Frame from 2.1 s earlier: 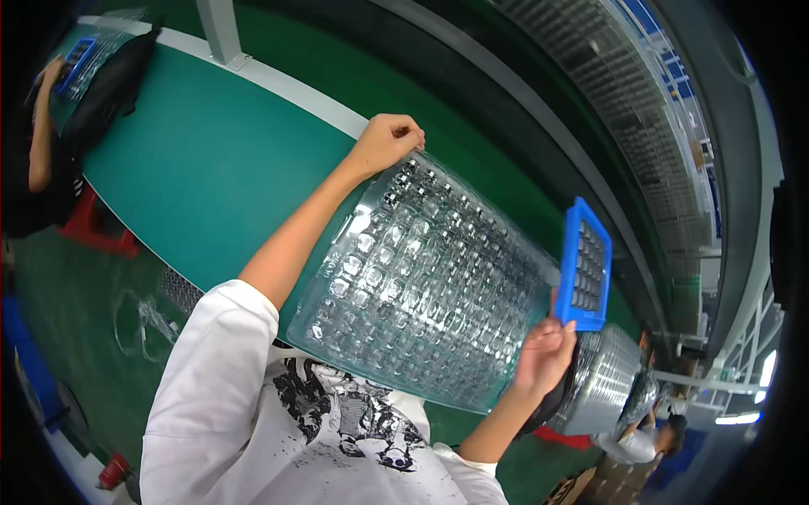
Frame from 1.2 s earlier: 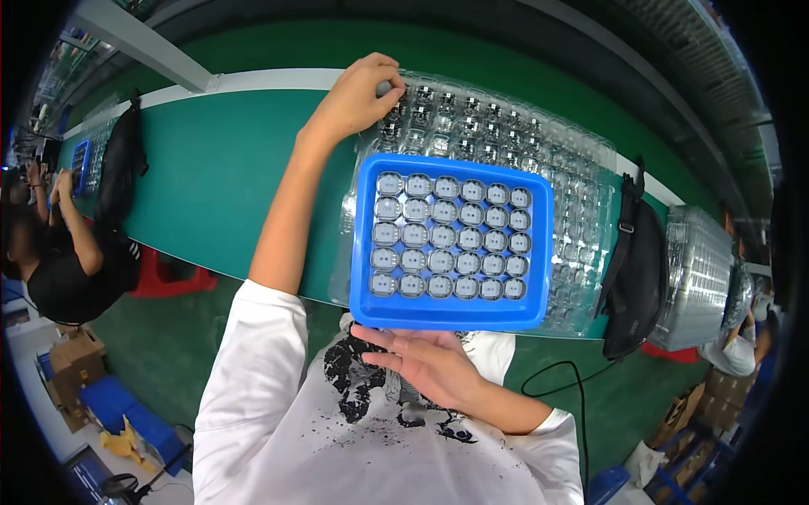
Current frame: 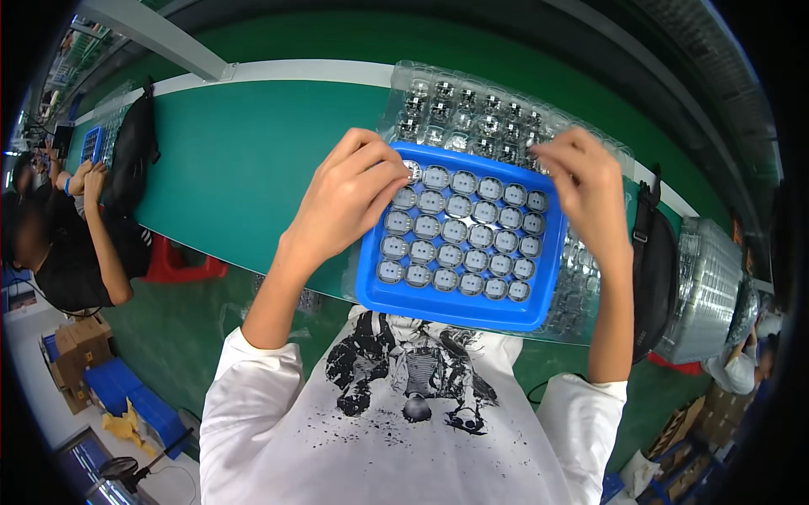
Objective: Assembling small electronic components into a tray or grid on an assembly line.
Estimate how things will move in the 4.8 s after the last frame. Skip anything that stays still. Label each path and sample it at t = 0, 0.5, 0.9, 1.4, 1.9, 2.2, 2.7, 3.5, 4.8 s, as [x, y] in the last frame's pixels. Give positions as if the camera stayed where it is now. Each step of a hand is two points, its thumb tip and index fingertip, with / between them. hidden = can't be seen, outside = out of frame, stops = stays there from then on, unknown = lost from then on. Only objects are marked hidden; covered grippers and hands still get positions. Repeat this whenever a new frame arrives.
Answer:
small chrome reflector: [533, 149] [434, 179] stops
small chrome reflector: hidden hidden hidden hidden hidden hidden hidden [546, 124] [460, 185]
left hand: [398, 183]/[401, 175] [398, 188]/[404, 178] [403, 166]/[407, 149] [412, 108]/[414, 101] [386, 203]/[390, 192] [399, 211]/[397, 203] [397, 212]/[395, 205] [451, 92]/[452, 85] [427, 218]/[423, 214]
right hand: [551, 159]/[546, 149] [446, 194]/[447, 186] [448, 188]/[450, 183] [443, 189]/[449, 186] [444, 192]/[450, 186] [444, 195]/[445, 190] [445, 186]/[445, 181] [550, 126]/[549, 120] [467, 194]/[476, 194]

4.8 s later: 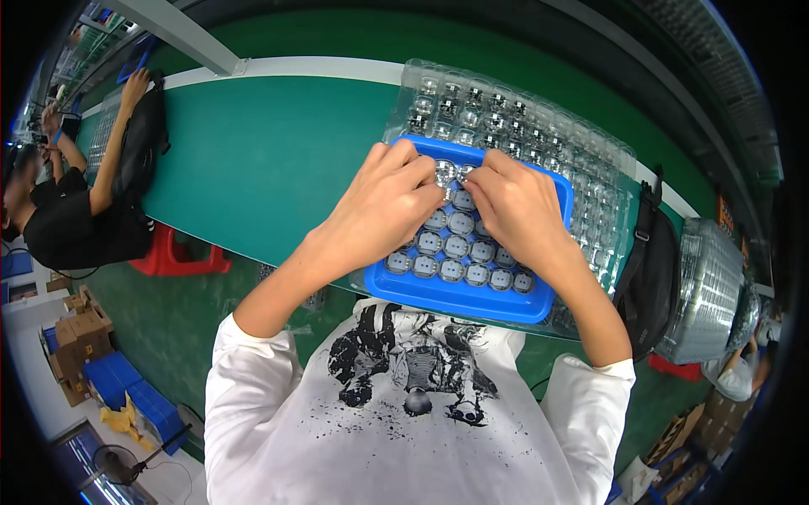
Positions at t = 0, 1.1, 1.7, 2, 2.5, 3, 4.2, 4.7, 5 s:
small chrome reflector: hidden hidden [522, 108] [526, 106] [493, 178] stops
small chrome reflector: hidden hidden hidden hidden hidden hidden [562, 143] [518, 185] [517, 186]
small chrome reflector: hidden hidden hidden hidden hidden hidden [498, 104] [499, 139] [499, 162]
left hand: [434, 208]/[429, 203] [432, 143]/[431, 138] [465, 95]/[462, 89] [486, 92]/[477, 88] [458, 201]/[453, 198] [454, 211]/[453, 205] [492, 103]/[488, 97] [504, 95]/[497, 93] [482, 186]/[473, 180]
right hand: [472, 185]/[481, 185] [550, 143]/[550, 140] [524, 117]/[527, 111] [536, 112]/[534, 110] [507, 187]/[510, 181] [503, 191]/[508, 187] [568, 146]/[569, 142] [531, 194]/[533, 188] [530, 198]/[532, 192]

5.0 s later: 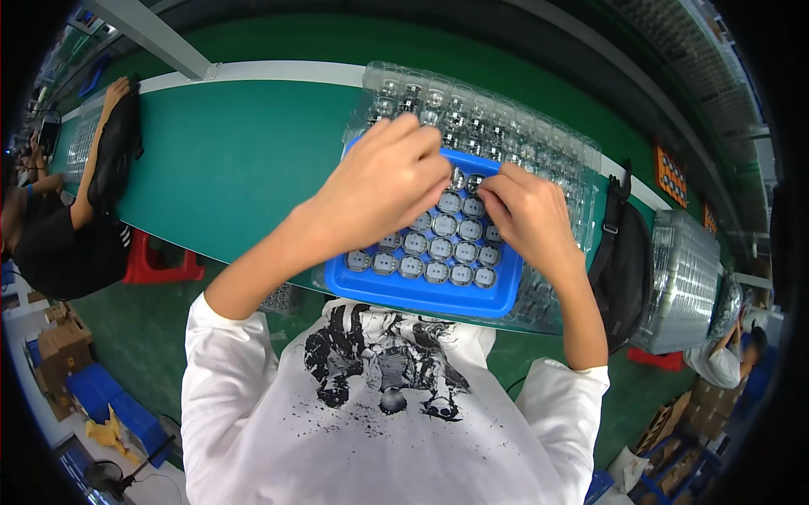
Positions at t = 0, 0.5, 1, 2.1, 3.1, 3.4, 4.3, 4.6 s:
small chrome reflector: [458, 162] [457, 204] hidden [448, 202] stops
left hand: [439, 186]/[429, 180] [439, 212]/[432, 211] [440, 214]/[436, 208] [462, 153]/[462, 144] [463, 216]/[462, 212] [480, 214]/[472, 202] [406, 107]/[404, 101] [405, 100]/[401, 94]
right hand: [490, 196]/[492, 191] [488, 194]/[490, 190] [481, 196]/[486, 193] [520, 196]/[523, 190] [511, 202]/[519, 202] [510, 199]/[515, 197] [514, 202]/[516, 196] [511, 201]/[513, 189]

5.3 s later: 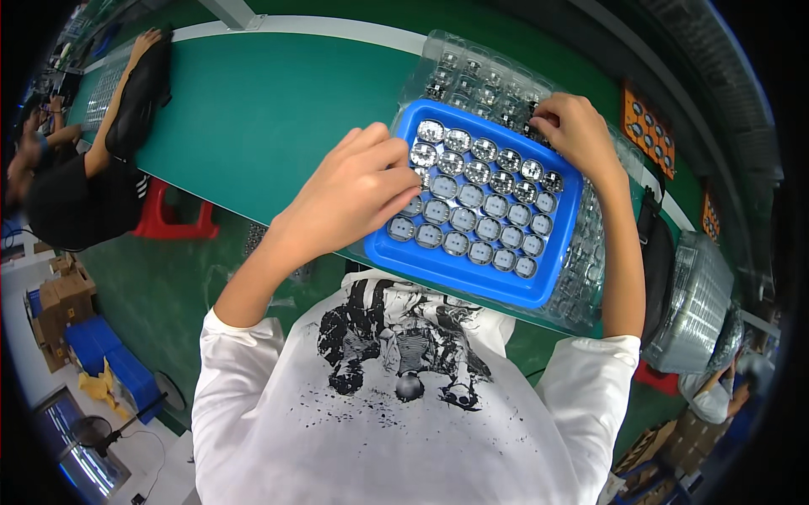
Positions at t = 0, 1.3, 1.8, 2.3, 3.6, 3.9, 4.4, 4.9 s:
small chrome reflector: [535, 114] [445, 186] stops
small chrome reflector: hidden hidden hidden hidden [420, 121] [451, 193] [479, 198] [477, 197]
small chrome reflector: hidden hidden hidden hidden [532, 158] [497, 203] stops
left hand: [408, 195]/[407, 186] [410, 198]/[407, 188] [404, 193]/[404, 189] [417, 192]/[415, 181] [404, 126]/[403, 120] [433, 207]/[440, 196] [456, 216]/[461, 206] [455, 213]/[459, 205]
right hand: [539, 122]/[541, 116] [455, 205]/[458, 202] [450, 200]/[457, 200] [460, 205]/[465, 193] [547, 161]/[548, 155] [513, 217]/[512, 208] [504, 223]/[503, 215] [499, 225]/[497, 216]

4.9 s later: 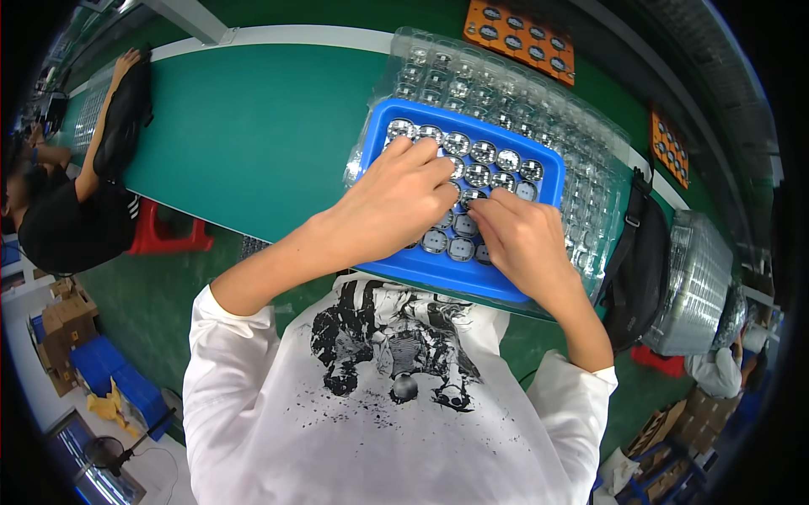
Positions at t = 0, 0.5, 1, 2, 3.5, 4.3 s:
small chrome reflector: [448, 214] [439, 235] stops
small chrome reflector: hidden hidden hidden hidden [521, 193] [520, 232]
left hand: [433, 210]/[437, 201] [475, 168]/[472, 155] [476, 120]/[474, 113] [496, 105]/[489, 95] [480, 226]/[482, 219] [490, 222]/[487, 208]
right hand: [480, 219]/[477, 210] [477, 218]/[483, 207] [523, 140]/[525, 133] [533, 120]/[533, 119] [527, 209]/[530, 206] [541, 204]/[543, 190]

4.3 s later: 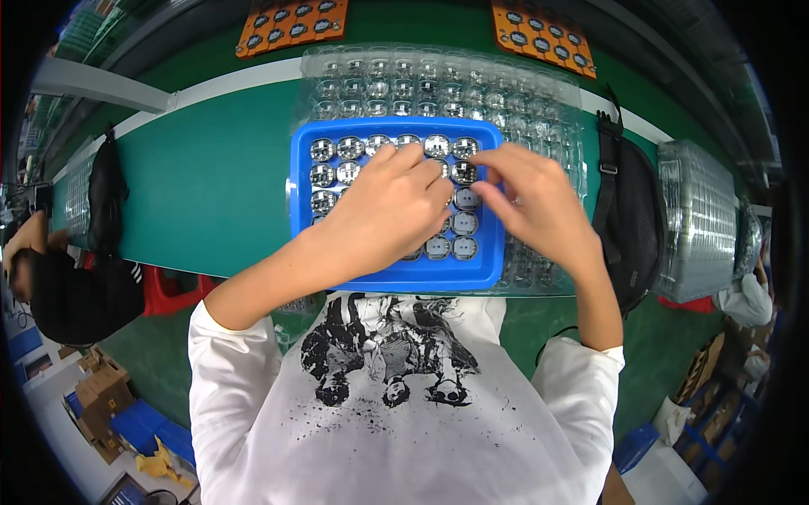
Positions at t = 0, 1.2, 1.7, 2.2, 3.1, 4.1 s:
blue plastic tray: [397, 205] [397, 205] [397, 205] [397, 205] [397, 205] [400, 248]
small chrome reflector: hidden [466, 119] [492, 234] [478, 242] [477, 235] [474, 250]
small chrome reflector: hidden hidden hidden hidden [334, 262] [366, 211]
left hand: [435, 214]/[428, 201] [303, 181]/[296, 179] [429, 130]/[420, 125] [370, 161]/[364, 147] [324, 286]/[323, 277] [304, 218]/[306, 181]
right hand: [485, 181]/[482, 166] [472, 118]/[479, 111] [511, 248]/[510, 239] [486, 263]/[490, 260] [484, 253]/[484, 246] [470, 125]/[471, 120]

